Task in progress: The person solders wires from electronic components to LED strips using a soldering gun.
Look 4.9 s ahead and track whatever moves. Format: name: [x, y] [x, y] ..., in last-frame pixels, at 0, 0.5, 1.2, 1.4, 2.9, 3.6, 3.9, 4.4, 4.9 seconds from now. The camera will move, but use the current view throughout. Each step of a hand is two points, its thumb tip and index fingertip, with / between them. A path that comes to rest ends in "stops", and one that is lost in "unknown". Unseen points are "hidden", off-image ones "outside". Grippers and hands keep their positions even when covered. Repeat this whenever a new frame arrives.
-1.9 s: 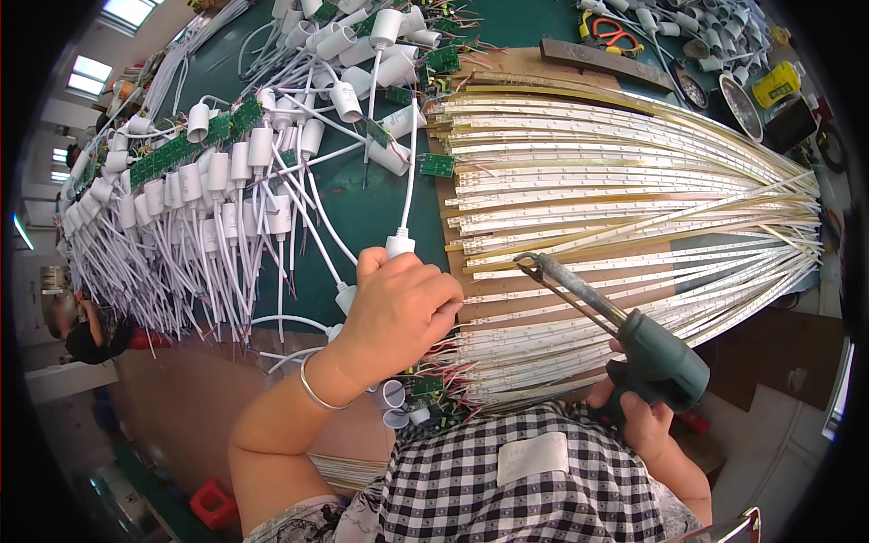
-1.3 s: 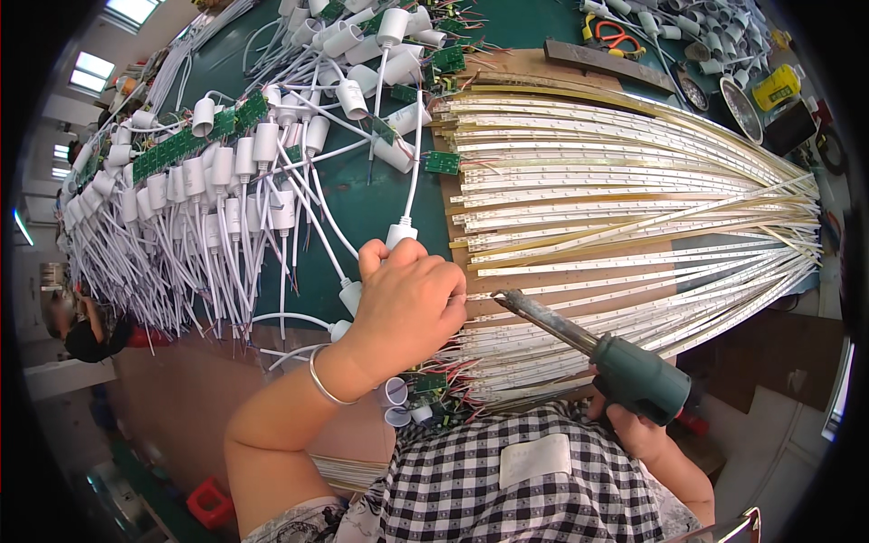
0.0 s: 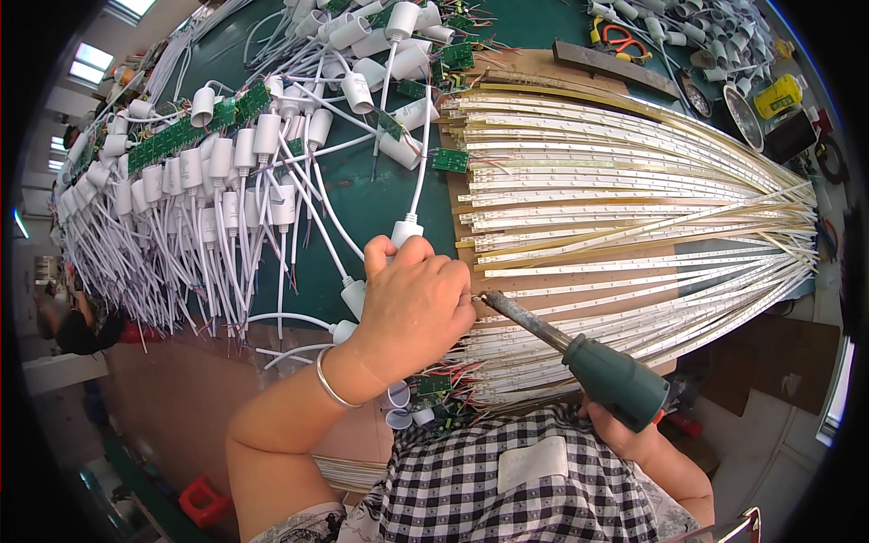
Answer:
green soldering gun: [608, 376] [611, 377] [615, 378] [610, 376] [636, 377] [623, 377] stops

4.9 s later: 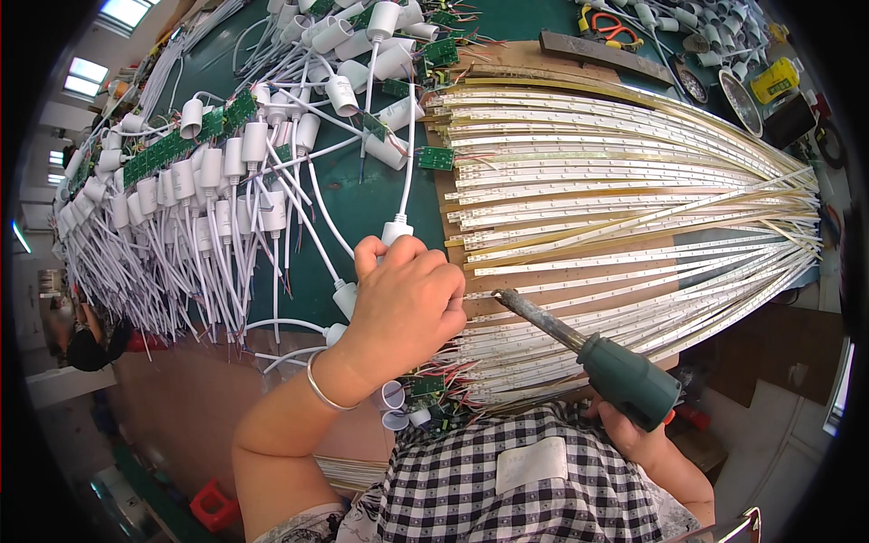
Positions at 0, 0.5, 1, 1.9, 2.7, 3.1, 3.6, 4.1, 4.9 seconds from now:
green soldering gun: [623, 375] [606, 374] [642, 373] [670, 355] [675, 339] [686, 343] [685, 335] [661, 263] [614, 249]
white end cap with cable and circuit board: [396, 233] [399, 234] [399, 234] [405, 227] [353, 271] stops
white end cap with cable and circuit board: [386, 149] [386, 149] [386, 149] [386, 149] [386, 149] [376, 145] [387, 158] [377, 225] [384, 216]
left hand: [448, 301]/[445, 304] [448, 299]/[446, 304] [448, 302]/[445, 305] [428, 230]/[416, 215] [302, 209]/[292, 213] [478, 161]/[469, 151] [436, 209]/[435, 201] [445, 298]/[444, 293] [460, 295]/[462, 290]
right hand: [592, 414]/[593, 386] [580, 413]/[576, 386] [608, 413]/[600, 362] [639, 391]/[638, 346] [648, 378]/[646, 334] [656, 380]/[659, 334] [655, 374]/[659, 323] [642, 320]/[620, 257] [591, 303]/[568, 250]

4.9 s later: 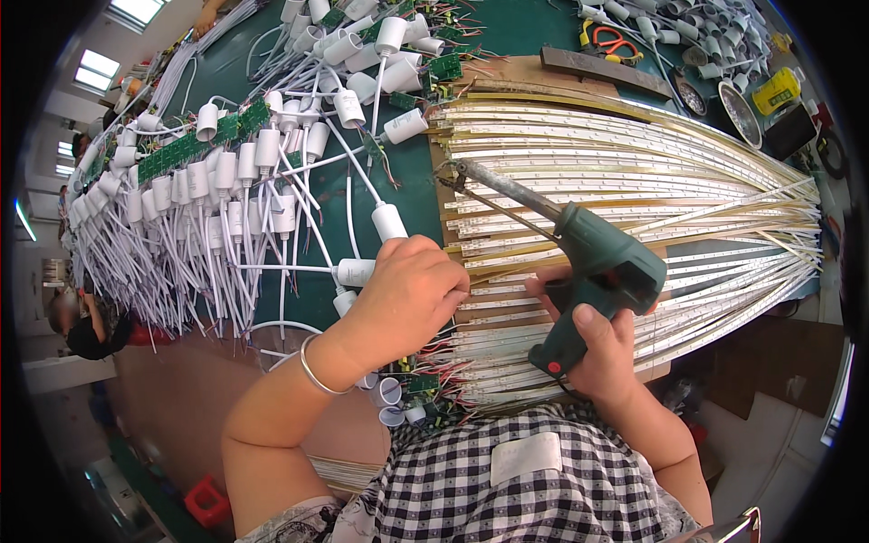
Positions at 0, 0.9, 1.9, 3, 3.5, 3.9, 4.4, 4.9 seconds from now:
green soldering gun: [604, 258] [598, 266] [662, 339] [603, 369] [604, 369] [632, 374] [624, 375] [622, 373]
right hand: [579, 308]/[561, 258] [571, 316]/[555, 268] [611, 382]/[607, 322] [575, 408]/[575, 379] [589, 402]/[578, 376] [601, 409]/[600, 364] [594, 405]/[597, 375] [592, 406]/[595, 376]

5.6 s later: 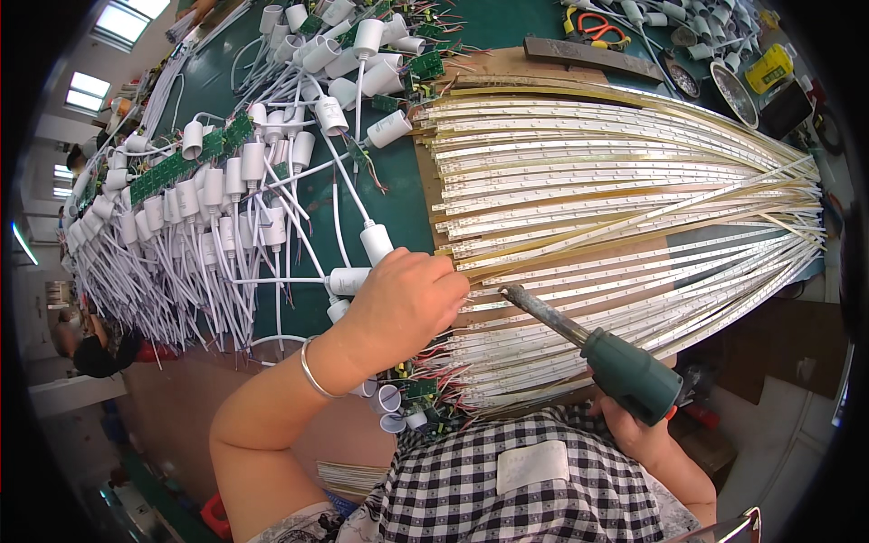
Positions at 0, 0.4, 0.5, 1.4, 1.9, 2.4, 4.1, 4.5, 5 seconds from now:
green soldering gun: [627, 371] [626, 371] [624, 372] [627, 371] [628, 372] [613, 373] [640, 254] [652, 260] [656, 251]
white end cap with cable and circuit board: [376, 244] [376, 243] [375, 244] [373, 246] [374, 245] [375, 245] [378, 240] [366, 294] [336, 321]
left hand: [453, 303]/[453, 297] [453, 307]/[458, 296] [455, 306]/[460, 295] [457, 300]/[452, 298] [454, 299]/[452, 299] [455, 299]/[455, 297] [436, 299]/[437, 289] [359, 286]/[340, 283] [348, 182]/[357, 171]
right hand: [597, 405]/[598, 376] [595, 409]/[598, 378] [594, 411]/[595, 381] [595, 411]/[595, 380] [594, 413]/[592, 384] [583, 410]/[580, 383] [619, 308]/[598, 252] [627, 310]/[616, 250] [634, 297]/[628, 244]

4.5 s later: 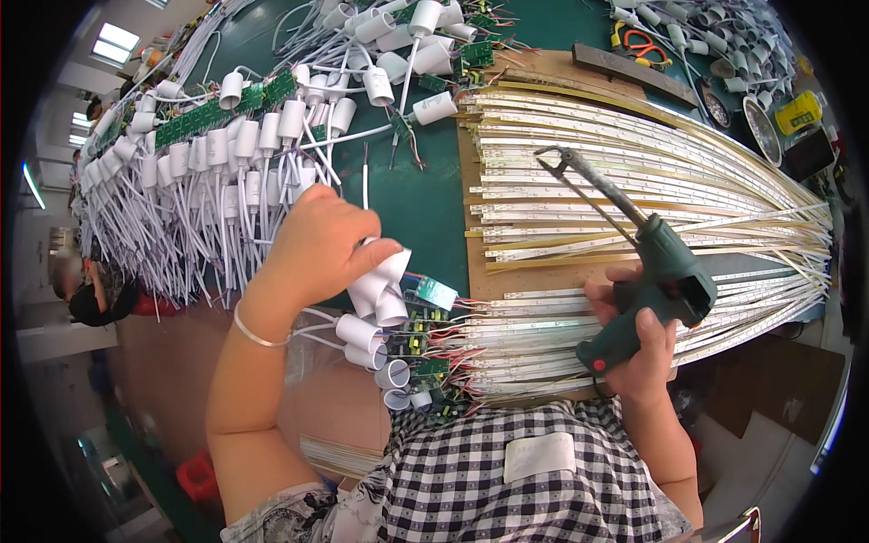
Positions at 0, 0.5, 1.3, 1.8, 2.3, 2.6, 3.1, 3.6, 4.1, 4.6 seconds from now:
green soldering gun: [671, 269] [675, 261] [665, 264] [656, 262] [653, 262] [655, 263] [657, 373] [621, 380] [642, 387] [636, 385]
white end cap with cable and circuit board: [390, 263] [358, 286] stops
white end cap with cable and circuit board: [377, 87] [376, 81] [414, 223] [397, 241] [401, 247] stops
left hand: [384, 255]/[364, 249] [386, 150]/[397, 141] [488, 285]/[484, 276] [483, 290]/[478, 284] [487, 291]/[480, 287] [484, 294]/[481, 291] stops
right hand: [643, 312]/[637, 255] [650, 301]/[649, 251] [641, 307]/[630, 254] [633, 305]/[615, 260] [628, 304]/[612, 263] [628, 304]/[614, 263] [626, 400]/[619, 357] [598, 407]/[594, 383] [613, 412]/[612, 374] [607, 412]/[608, 381]

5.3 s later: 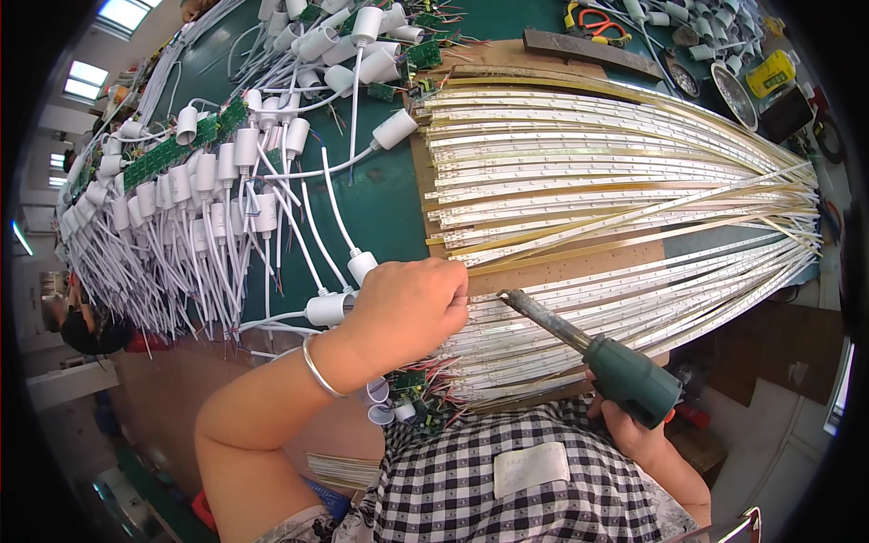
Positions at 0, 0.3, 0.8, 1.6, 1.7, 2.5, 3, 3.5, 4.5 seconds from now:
green soldering gun: [627, 376] [618, 377] [609, 374] [623, 380] [624, 379] [624, 377] [625, 377] [624, 378] [649, 364]
right hand: [598, 406]/[597, 376] [595, 407]/[588, 376] [582, 413]/[578, 383] [600, 409]/[594, 376] [591, 413]/[591, 382] [601, 405]/[597, 372] [593, 410]/[593, 380] [594, 412]/[592, 380] [610, 400]/[603, 349]

